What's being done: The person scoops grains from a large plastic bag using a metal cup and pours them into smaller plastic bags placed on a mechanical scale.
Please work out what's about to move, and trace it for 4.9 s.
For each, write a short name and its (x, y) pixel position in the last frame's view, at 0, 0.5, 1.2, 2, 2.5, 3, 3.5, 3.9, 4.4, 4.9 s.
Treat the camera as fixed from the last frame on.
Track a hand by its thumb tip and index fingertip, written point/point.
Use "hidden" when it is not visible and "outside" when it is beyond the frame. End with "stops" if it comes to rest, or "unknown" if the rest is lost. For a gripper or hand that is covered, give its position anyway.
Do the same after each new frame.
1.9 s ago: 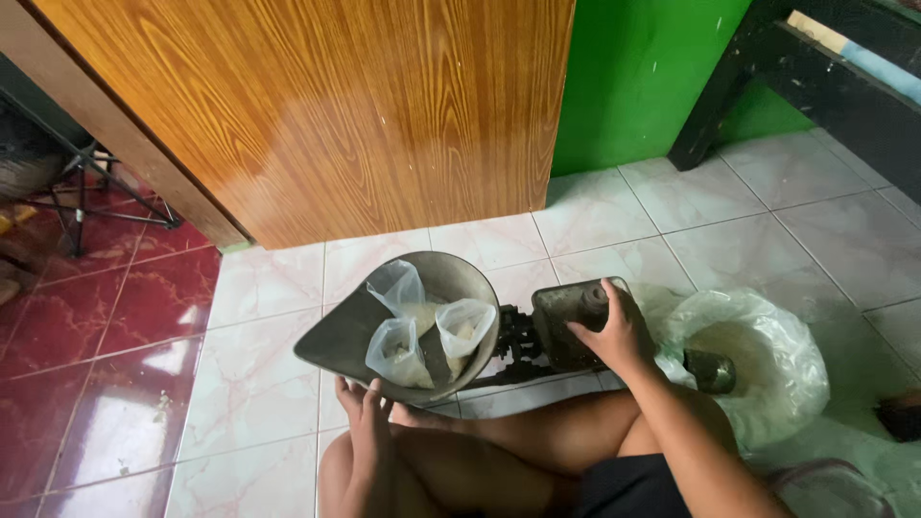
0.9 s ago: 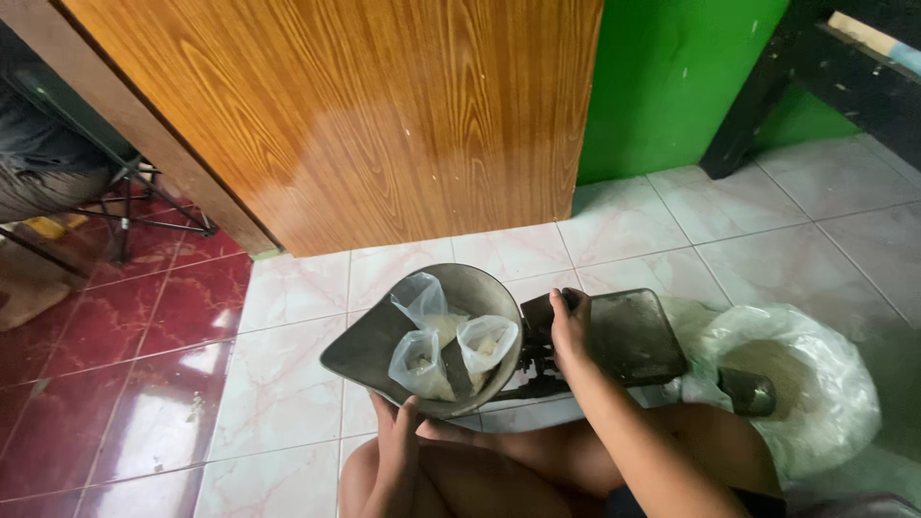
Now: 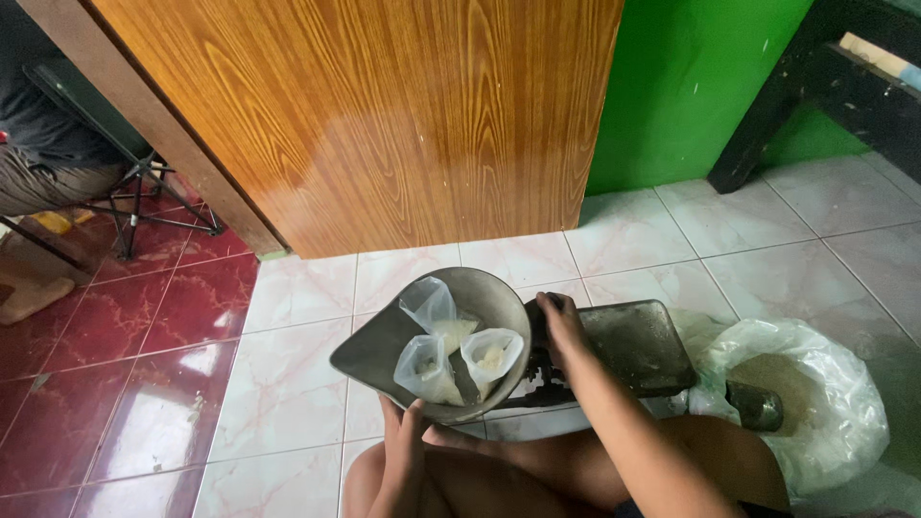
dark metal scale weight: (553, 302) (552, 305) (631, 314) (623, 326) stops
metal cup: (754, 406) (754, 406) (754, 406) (750, 403) (748, 401) (739, 390) (739, 378) (741, 385) (743, 392) (773, 385)
right hand: (539, 293)/(559, 292) (536, 297)/(544, 296) (613, 318)/(633, 296) (715, 353)/(748, 323) (740, 404)/(761, 391) (723, 385)/(751, 385) (742, 353)/(767, 351) (712, 387)/(712, 377) (743, 415)/(731, 377) (768, 411)/(805, 370)

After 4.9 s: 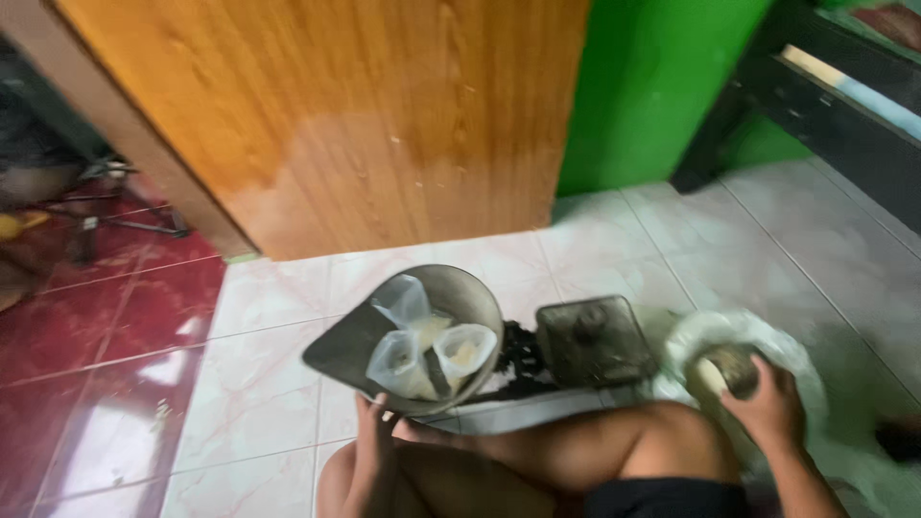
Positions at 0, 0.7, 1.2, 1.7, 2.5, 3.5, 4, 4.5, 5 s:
metal cup: (727, 370) (771, 361) (772, 363) (747, 341) (401, 313) (388, 317) (394, 313) (405, 252) (386, 257)
right hand: (722, 394)/(754, 354) (761, 379)/(808, 363) (772, 380)/(806, 373) (751, 361)/(778, 344) (416, 342)/(415, 290) (407, 353)/(402, 294) (408, 338)/(413, 279) (414, 268)/(434, 219) (400, 282)/(397, 231)

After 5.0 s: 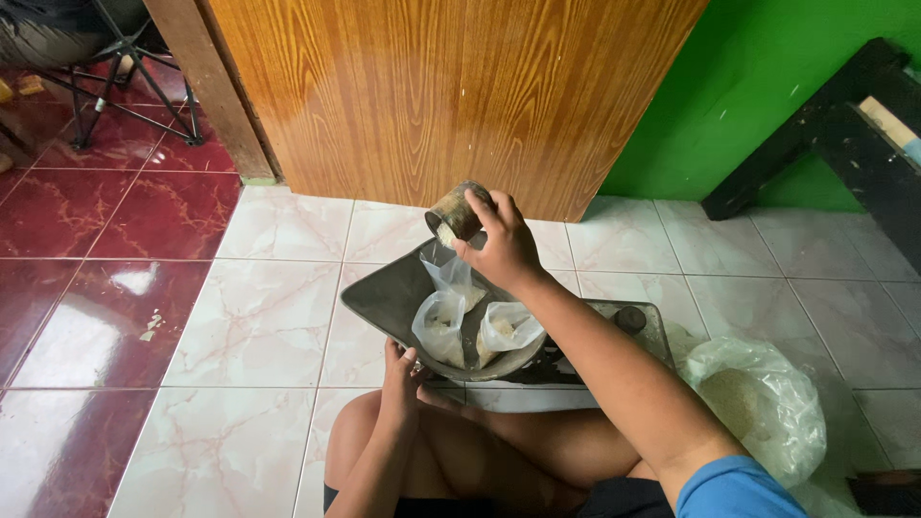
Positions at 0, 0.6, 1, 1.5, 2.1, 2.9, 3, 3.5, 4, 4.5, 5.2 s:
metal cup: (458, 214) (458, 212) (459, 213) (457, 214) (464, 215) (540, 298) (543, 296) (543, 292) stops
right hand: (457, 243)/(469, 191) (457, 242)/(469, 187) (457, 244)/(471, 187) (456, 243)/(471, 189) (461, 241)/(481, 183) (545, 328)/(571, 278) (539, 329)/(564, 280) (537, 329)/(564, 279) (537, 328)/(569, 279) (535, 332)/(563, 279) (544, 320)/(577, 272)

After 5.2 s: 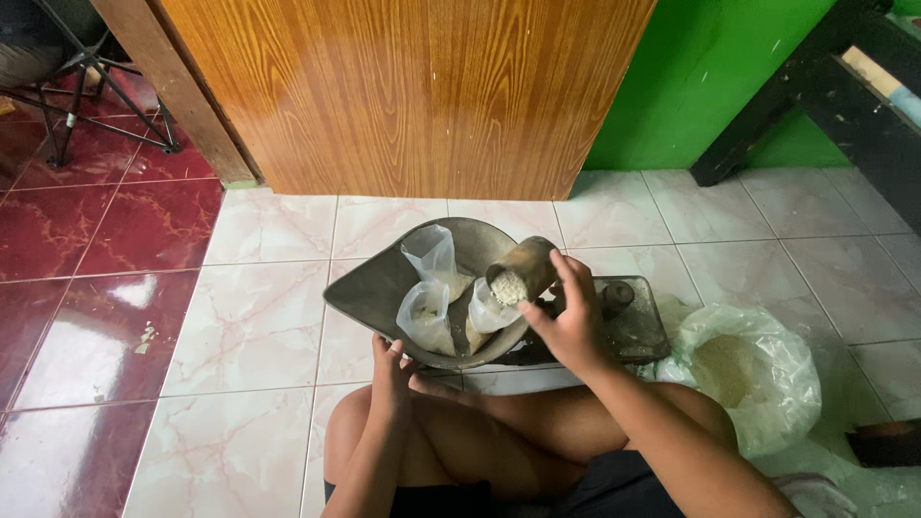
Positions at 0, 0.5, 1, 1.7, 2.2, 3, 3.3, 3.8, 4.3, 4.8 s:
dark metal scale weight: (616, 298) (616, 298) (616, 298) (618, 295) (610, 295) (549, 297) (548, 292) (537, 297) stops
metal cup: (522, 270) (669, 251) (645, 284) (653, 284) stops
right hand: (524, 303)/(554, 252) (687, 268)/(685, 265) (662, 288)/(657, 292) (617, 327)/(594, 279) (612, 308)/(598, 310) (554, 297)/(547, 296) (553, 287)/(545, 290) (548, 297)/(539, 294) (545, 295)/(543, 289) (543, 290)/(538, 291)

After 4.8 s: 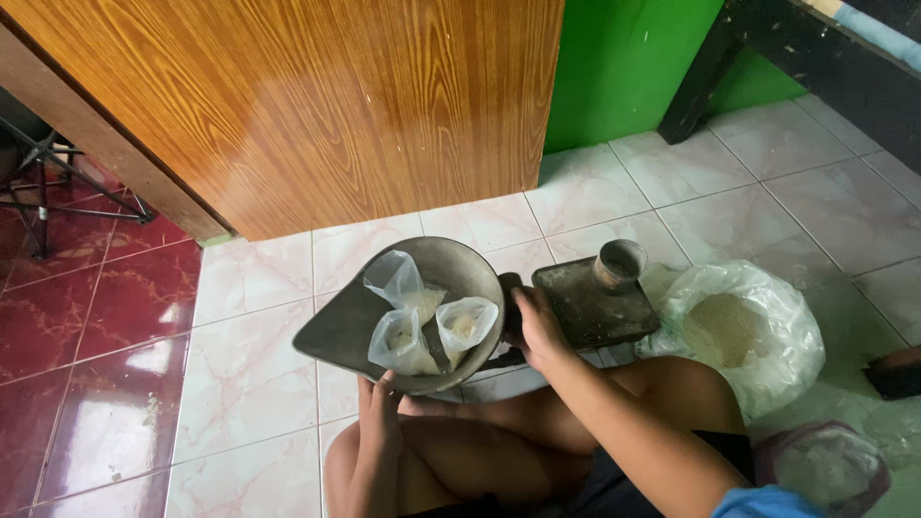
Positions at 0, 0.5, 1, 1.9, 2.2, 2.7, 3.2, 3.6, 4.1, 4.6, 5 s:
dark metal scale weight: (509, 294) (512, 295) (553, 288) (572, 294) (572, 294) (572, 277) (566, 269) (561, 266) (580, 286) (584, 293) (584, 293)
right hand: (516, 290)/(514, 291) (516, 293)/(511, 292) (544, 306)/(554, 285) (611, 259)/(625, 234) (561, 310)/(578, 281) (560, 285)/(574, 257) (556, 283)/(567, 252) (552, 275)/(563, 248) (568, 297)/(584, 267) (625, 271)/(639, 249) (607, 278)/(638, 241)

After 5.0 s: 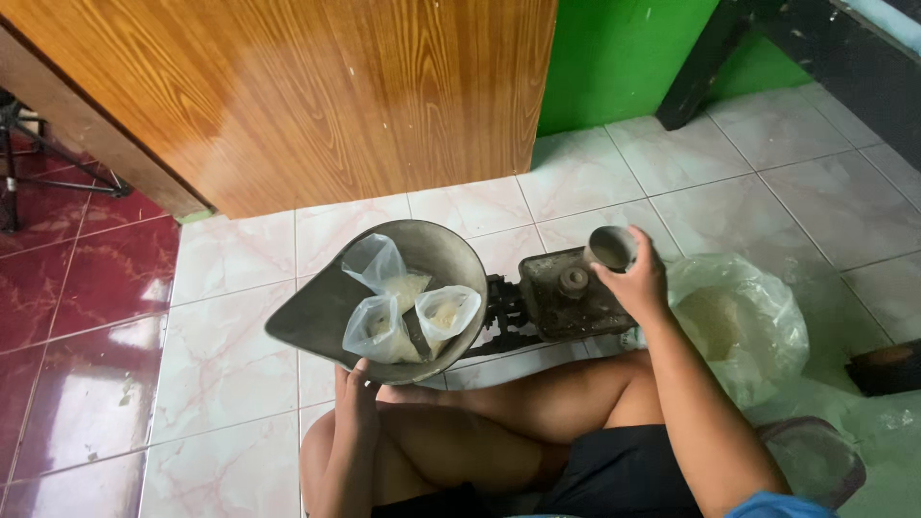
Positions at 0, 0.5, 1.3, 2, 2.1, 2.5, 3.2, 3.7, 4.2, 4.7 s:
metal cup: (612, 249) (547, 300) (441, 263) (385, 301) (384, 302) (385, 303) (385, 304) (387, 304) (387, 225) (373, 231)
right hand: (595, 265)/(629, 228) (529, 318)/(565, 276) (439, 304)/(429, 230) (402, 331)/(345, 278) (403, 327)/(350, 286) (408, 324)/(349, 285) (406, 325)/(353, 288) (408, 324)/(353, 287) (392, 261)/(364, 187) (389, 251)/(345, 214)

